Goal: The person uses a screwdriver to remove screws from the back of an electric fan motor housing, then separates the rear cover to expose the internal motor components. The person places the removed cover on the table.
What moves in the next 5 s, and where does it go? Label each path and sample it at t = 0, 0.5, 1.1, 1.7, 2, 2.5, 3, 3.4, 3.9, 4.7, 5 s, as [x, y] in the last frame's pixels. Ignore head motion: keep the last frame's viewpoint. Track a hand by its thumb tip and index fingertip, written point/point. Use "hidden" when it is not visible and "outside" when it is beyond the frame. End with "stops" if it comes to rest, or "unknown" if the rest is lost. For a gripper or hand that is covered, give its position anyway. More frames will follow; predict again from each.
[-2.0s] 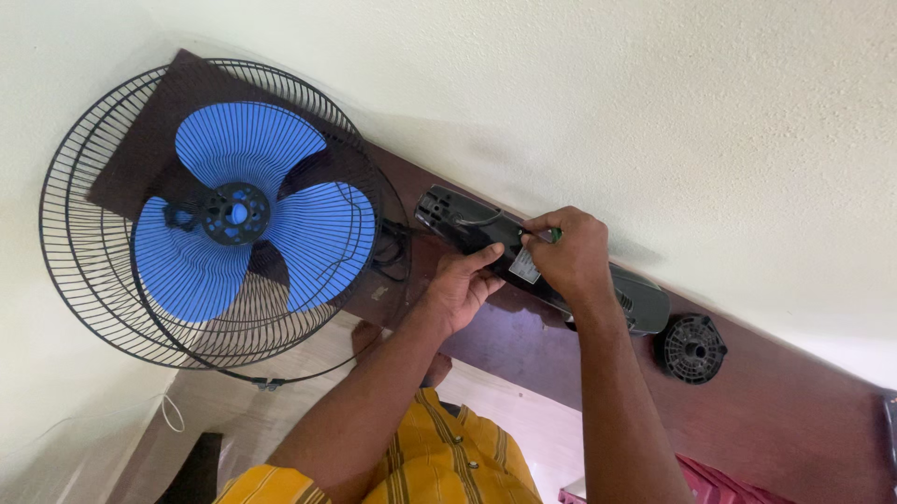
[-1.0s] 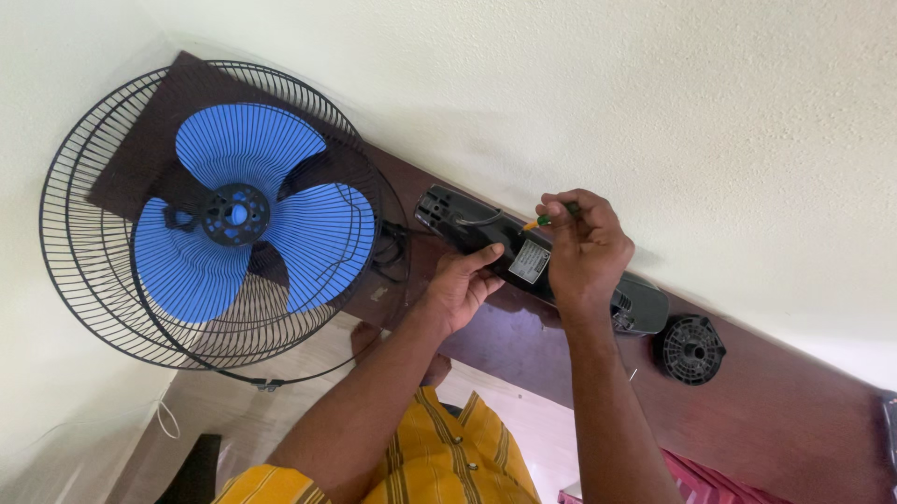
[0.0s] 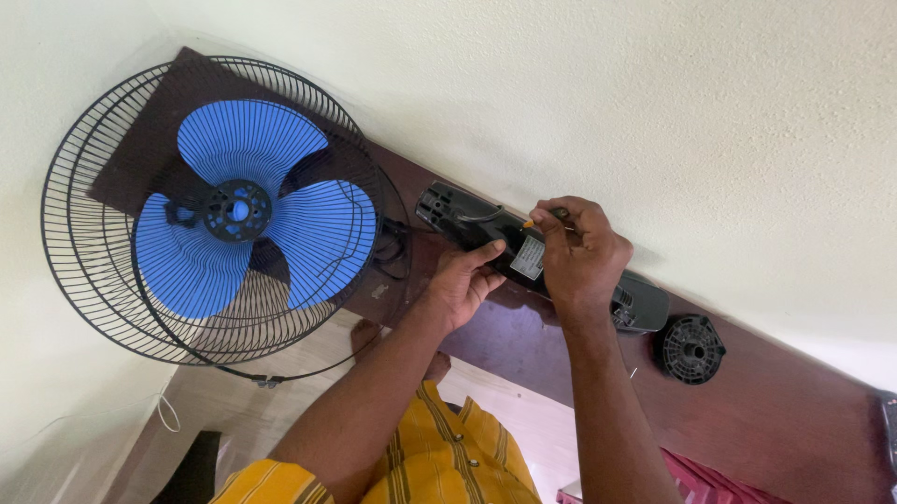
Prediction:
green and yellow screwdriver: [541, 218] [544, 223] [532, 221] [547, 225] [547, 225] [539, 231] [549, 224] [571, 212] [563, 216] [556, 225] [555, 222]
right hand: [542, 208]/[551, 206] [533, 214]/[542, 198] [535, 213]/[530, 193] [548, 220]/[551, 212] [544, 216]/[547, 211] [542, 222]/[540, 214] [544, 220]/[547, 211] [570, 210]/[576, 202] [559, 213]/[567, 206] [558, 226]/[564, 208] [558, 221]/[562, 204]

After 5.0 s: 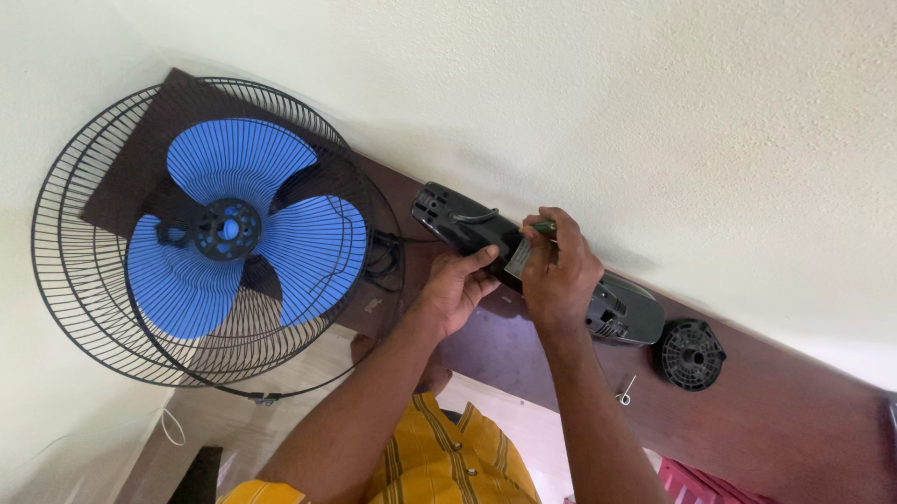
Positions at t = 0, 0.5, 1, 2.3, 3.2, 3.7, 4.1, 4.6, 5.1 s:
green and yellow screwdriver: [540, 227] [538, 224] [524, 230] [526, 225] [522, 227] [526, 226] [525, 224] stops
right hand: [542, 225]/[546, 208] [530, 226]/[538, 207] [532, 224]/[535, 199] [535, 224]/[537, 218] [530, 217]/[535, 222] [519, 217]/[537, 233] [516, 214]/[534, 235] [511, 217]/[536, 229] [520, 211]/[532, 213]

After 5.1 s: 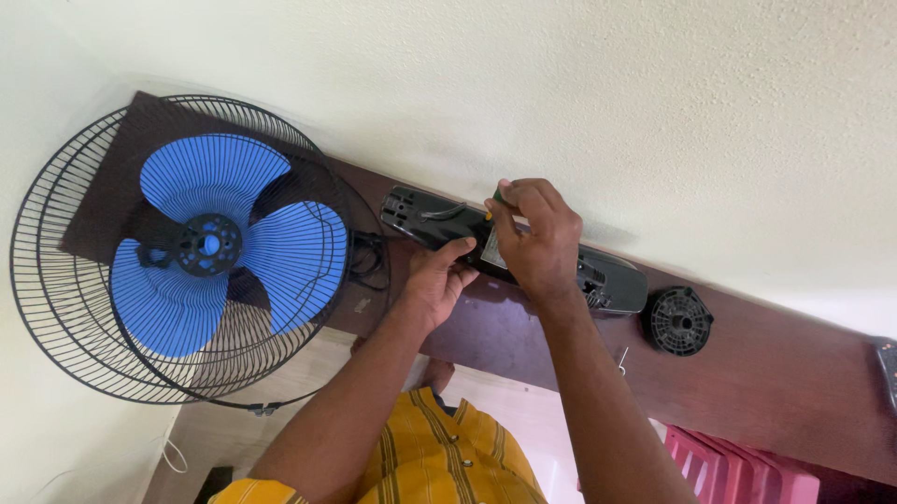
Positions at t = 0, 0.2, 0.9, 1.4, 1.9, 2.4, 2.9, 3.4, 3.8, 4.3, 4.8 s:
black fan body housing with label: [491, 248] [488, 248] [487, 245] [492, 245] [492, 244] [487, 238] [487, 239] [483, 233] [481, 232] [476, 227] [478, 235]
right hand: [492, 196]/[504, 197] [491, 202]/[499, 206] [492, 203]/[514, 222] [493, 199]/[519, 213] [494, 201]/[513, 213] [490, 191]/[513, 205] [491, 195]/[515, 195] [492, 204]/[498, 201] [478, 199]/[509, 217] [494, 213]/[499, 188] [485, 203]/[506, 200]

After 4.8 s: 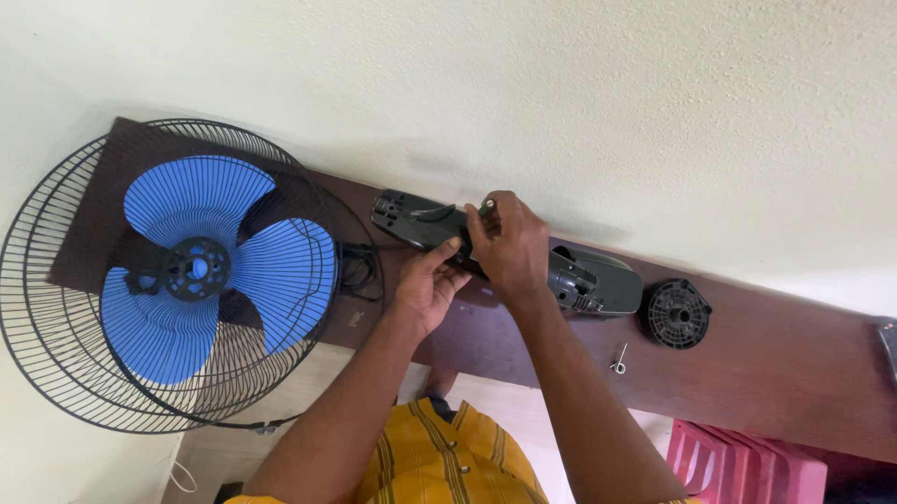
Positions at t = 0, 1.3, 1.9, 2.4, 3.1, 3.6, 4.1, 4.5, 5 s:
black fan body housing with label: [465, 238] [496, 255] [506, 269] [498, 270] [504, 268] [485, 270] [469, 263] [476, 268] [479, 267]
green and yellow screwdriver: [485, 210] [628, 286] [610, 285] [588, 269] [591, 270] [586, 276] [597, 292] [583, 267] [580, 270]
left hand: [453, 241]/[453, 238] [453, 241]/[454, 242] [413, 265]/[469, 287] [464, 300]/[519, 317] [484, 290]/[512, 305] [502, 267]/[507, 271] [518, 273]/[502, 265] [525, 279]/[504, 265] [526, 279]/[506, 269]
right hand: [467, 207]/[488, 202] [598, 270]/[600, 295] [584, 266]/[594, 285] [552, 262]/[574, 276] [559, 260]/[577, 277] [554, 273]/[570, 279] [599, 276]/[582, 274] [588, 259]/[583, 252] [579, 266]/[579, 258]

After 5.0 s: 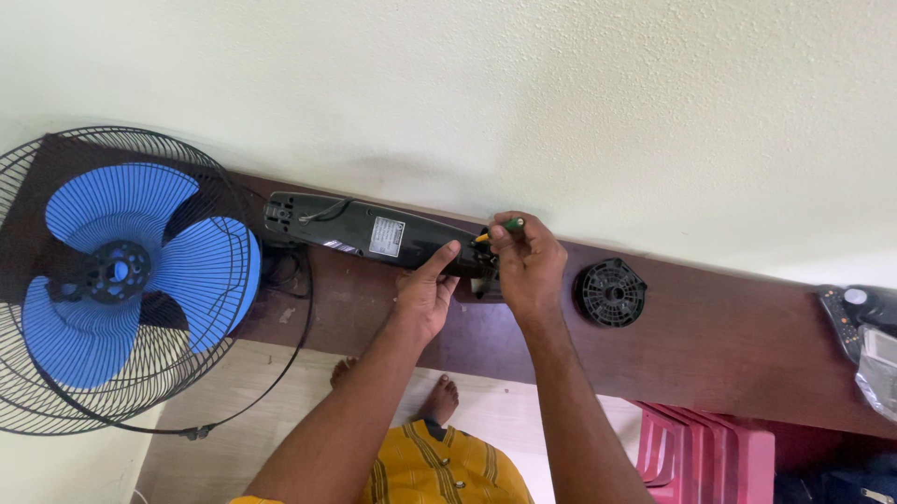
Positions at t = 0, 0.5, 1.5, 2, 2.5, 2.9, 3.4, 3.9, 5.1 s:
green and yellow screwdriver: [498, 231] [498, 232] [490, 233] [493, 239] [482, 243] [503, 229] [511, 266] [456, 285] [497, 293]
left hand: [455, 249]/[439, 242] [455, 247]/[440, 241] [453, 244]/[435, 236] [451, 243]/[439, 237] [455, 242]/[439, 234] [456, 245]/[442, 237] [451, 240]/[441, 239] [437, 229]/[457, 237] [451, 236]/[448, 238]
right hand: [495, 226]/[496, 219] [494, 228]/[497, 220] [498, 233]/[489, 222] [499, 239]/[498, 228] [487, 244]/[486, 229] [509, 224]/[520, 207] [515, 243]/[504, 236] [450, 281]/[451, 274] [480, 274]/[480, 263]

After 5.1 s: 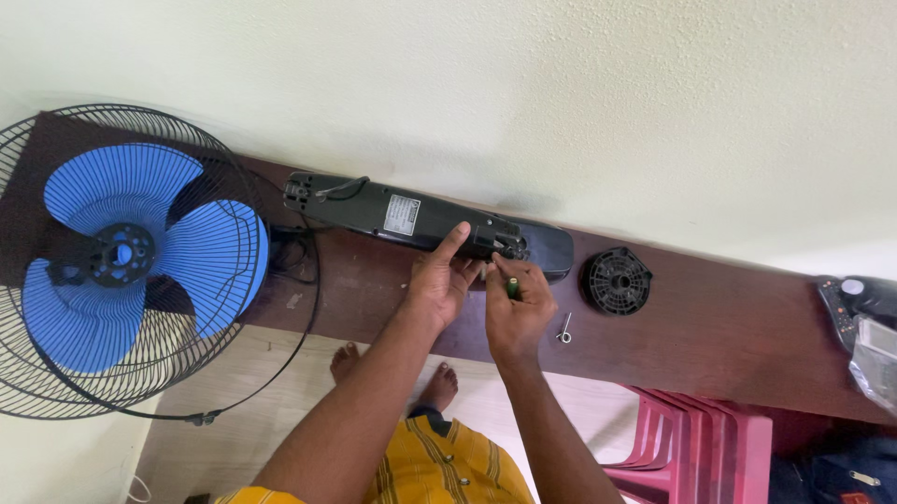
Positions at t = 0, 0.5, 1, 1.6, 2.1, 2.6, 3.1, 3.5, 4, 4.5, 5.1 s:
black fan body housing with label: [421, 221] [422, 217] [425, 219] [439, 206] stops
green and yellow screwdriver: [512, 287] [541, 287] [544, 285] [541, 284] [543, 283] [518, 286] [515, 283] [512, 284] [517, 286] [512, 284] [505, 283]
left hand: [464, 229]/[459, 231] [462, 230]/[461, 227] [470, 234]/[464, 231] [489, 236]/[471, 223] stops
right hand: [494, 268]/[495, 256] [527, 271]/[527, 271] [528, 273]/[534, 266] [526, 271]/[531, 269] [532, 265]/[533, 255] [502, 268]/[509, 261] [497, 266]/[506, 261] [499, 265]/[506, 259] [507, 272]/[508, 258] [501, 266]/[505, 258] [493, 268]/[499, 260]

